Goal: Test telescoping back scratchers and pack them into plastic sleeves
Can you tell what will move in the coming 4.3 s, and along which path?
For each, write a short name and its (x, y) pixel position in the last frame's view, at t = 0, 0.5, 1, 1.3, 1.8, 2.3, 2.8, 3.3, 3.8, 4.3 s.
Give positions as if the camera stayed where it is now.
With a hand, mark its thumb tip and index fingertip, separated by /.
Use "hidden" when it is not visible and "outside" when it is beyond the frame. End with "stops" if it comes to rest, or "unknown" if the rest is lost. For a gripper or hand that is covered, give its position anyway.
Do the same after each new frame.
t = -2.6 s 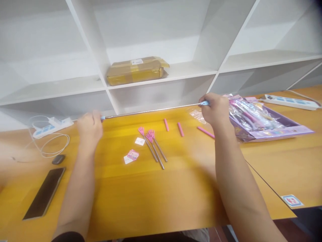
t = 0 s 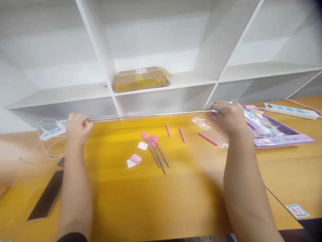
blue telescoping back scratcher: (146, 116) (151, 115) (152, 115) (153, 116) (150, 116) (148, 116) (141, 133) (148, 141) (148, 164) (145, 162)
left hand: (90, 122)/(92, 123) (98, 121)/(100, 121) (99, 120)/(99, 122) (97, 120)/(99, 122) (91, 121)/(95, 125) (89, 121)/(93, 125) (137, 133)/(141, 138) (150, 146)/(150, 146) (152, 162)/(150, 166) (148, 161)/(148, 166)
right hand: (212, 113)/(211, 116) (215, 114)/(212, 115) (219, 114)/(213, 114) (220, 114)/(214, 114) (222, 113)/(216, 114) (220, 113)/(215, 113) (163, 130)/(158, 133) (159, 133)/(157, 137) (172, 141)/(168, 138) (182, 146)/(177, 146)

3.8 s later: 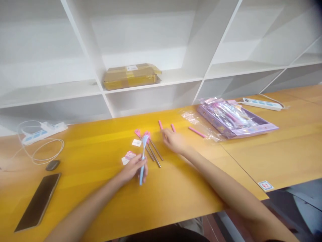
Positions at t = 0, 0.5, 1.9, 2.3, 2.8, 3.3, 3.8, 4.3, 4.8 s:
blue telescoping back scratcher: (143, 160) (139, 159) (141, 160) (141, 160) (141, 160) (141, 160) (142, 161) (143, 166) (139, 166)
clear plastic sleeve: (200, 132) (200, 132) (200, 132) (202, 130) (202, 129) (198, 128) (183, 120) (143, 155) (136, 153)
pink handle grip: (197, 132) (197, 132) (197, 132) (200, 132) (196, 134) (190, 136) (190, 138) stops
left hand: (146, 158)/(144, 162) (143, 158)/(142, 162) (143, 160)/(143, 165) (143, 160)/(143, 166) (143, 160)/(143, 166) (144, 161)/(143, 166) (145, 162)/(143, 147) (148, 172)/(150, 165) (143, 164)/(142, 165)
right hand: (164, 137)/(160, 134) (173, 141)/(169, 142) (208, 131)/(210, 130) (207, 131)/(217, 130) (214, 131)/(220, 128) (193, 134)/(203, 130) (186, 126)/(185, 125) (149, 167)/(149, 163) (148, 183)/(143, 170)

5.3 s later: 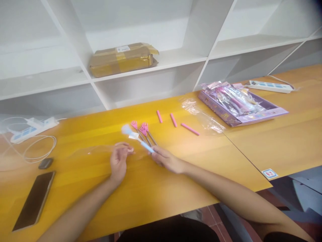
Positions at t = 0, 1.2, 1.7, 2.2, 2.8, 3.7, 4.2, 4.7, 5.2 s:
blue telescoping back scratcher: (141, 141) (147, 153) (150, 141) (154, 142) (153, 143) (152, 144) (151, 145) (148, 147) (143, 150)
clear plastic sleeve: (100, 151) (109, 166) (96, 151) (101, 147) (106, 143) (108, 143) (110, 141) (107, 138) (111, 137)
left hand: (126, 150)/(127, 150) (120, 143)/(128, 145) (118, 142)/(124, 139) (116, 142)/(123, 140) (121, 141)/(125, 142) (122, 141)/(126, 142) (129, 145)/(130, 143) (129, 144)/(130, 142) (130, 145)/(132, 145)
right hand: (151, 153)/(151, 158) (158, 155)/(155, 156) (162, 146)/(159, 145) (163, 142)/(163, 147) (163, 142)/(163, 147) (162, 144)/(163, 149) (162, 145)/(163, 150) (157, 148)/(158, 154) (153, 154)/(156, 159)

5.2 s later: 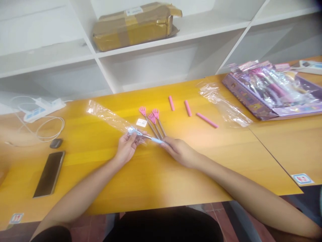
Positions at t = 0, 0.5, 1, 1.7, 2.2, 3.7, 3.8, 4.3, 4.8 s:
blue telescoping back scratcher: (150, 138) (145, 141) (142, 136) (137, 136) (139, 137) (143, 136) (143, 136) (139, 133) (137, 131)
clear plastic sleeve: (117, 122) (122, 126) (125, 129) (129, 129) (130, 127) (140, 132) (140, 132) (134, 127) (133, 126)
left hand: (137, 132)/(139, 132) (144, 140)/(148, 140) (136, 133)/(140, 133) (147, 146)/(152, 146) (151, 149)/(156, 150) (155, 155)/(160, 158) (155, 154)/(159, 159) (154, 153)/(157, 154) (152, 151)/(153, 148)
right hand: (161, 143)/(165, 149) (157, 151)/(156, 153) (162, 149)/(160, 145) (161, 155)/(154, 153) (159, 156)/(157, 154) (164, 153)/(157, 152) (163, 156)/(157, 155) (163, 164)/(158, 156) (159, 160)/(156, 159)

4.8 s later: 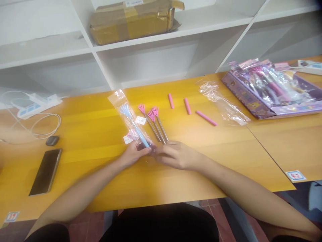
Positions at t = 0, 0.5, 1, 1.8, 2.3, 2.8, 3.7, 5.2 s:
blue telescoping back scratcher: (136, 128) (137, 131) (141, 134) (141, 136) (137, 136) (139, 136) (137, 135) (145, 139)
clear plastic sleeve: (132, 123) (135, 131) (137, 128) (136, 131) (133, 130) (133, 130) (130, 129) (139, 132)
left hand: (151, 149)/(152, 146) (147, 141)/(148, 135) (152, 149)/(151, 145) (156, 157)/(154, 151) (154, 156)/(156, 147) (154, 152)/(154, 145) (154, 151)/(153, 147) (150, 149)/(154, 141)
right hand: (158, 158)/(154, 156) (161, 159)/(156, 160) (157, 155)/(155, 154) (157, 153)/(156, 150) (155, 155)/(157, 152) (158, 147)/(159, 146) (158, 150)/(155, 148) (156, 165)/(161, 166)

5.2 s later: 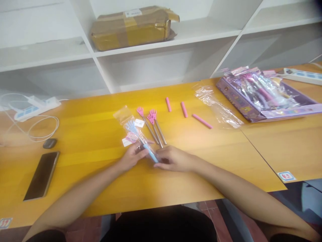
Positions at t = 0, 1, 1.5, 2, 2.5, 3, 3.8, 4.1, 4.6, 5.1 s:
blue telescoping back scratcher: (143, 142) (141, 164) (142, 164) (141, 171) (144, 178) (148, 185) (151, 182) (151, 183) (151, 184) (151, 188)
clear plastic sleeve: (138, 134) (139, 158) (140, 159) (141, 165) (144, 173) (148, 181) (150, 178) (150, 179) (150, 179) (151, 182)
small white and pink label card: hidden (136, 122) (137, 124) (160, 138) (158, 140) (151, 152) (152, 146) (154, 144) (156, 143) (162, 135)
left hand: (148, 151)/(152, 144) (135, 138)/(143, 146) (137, 138)/(143, 147) (139, 139)/(146, 137) (145, 141)/(150, 143) (147, 145)/(154, 144) (147, 145)/(154, 143) (147, 145)/(153, 143) (147, 146)/(152, 145) (149, 154)/(154, 143)
right hand: (154, 167)/(159, 168) (138, 125)/(138, 124) (137, 125)/(137, 124) (155, 138)/(166, 140) (161, 141)/(161, 136) (154, 154)/(153, 154) (157, 150)/(150, 151) (157, 147)/(153, 148) (158, 145)/(153, 146) (158, 137)/(160, 138)

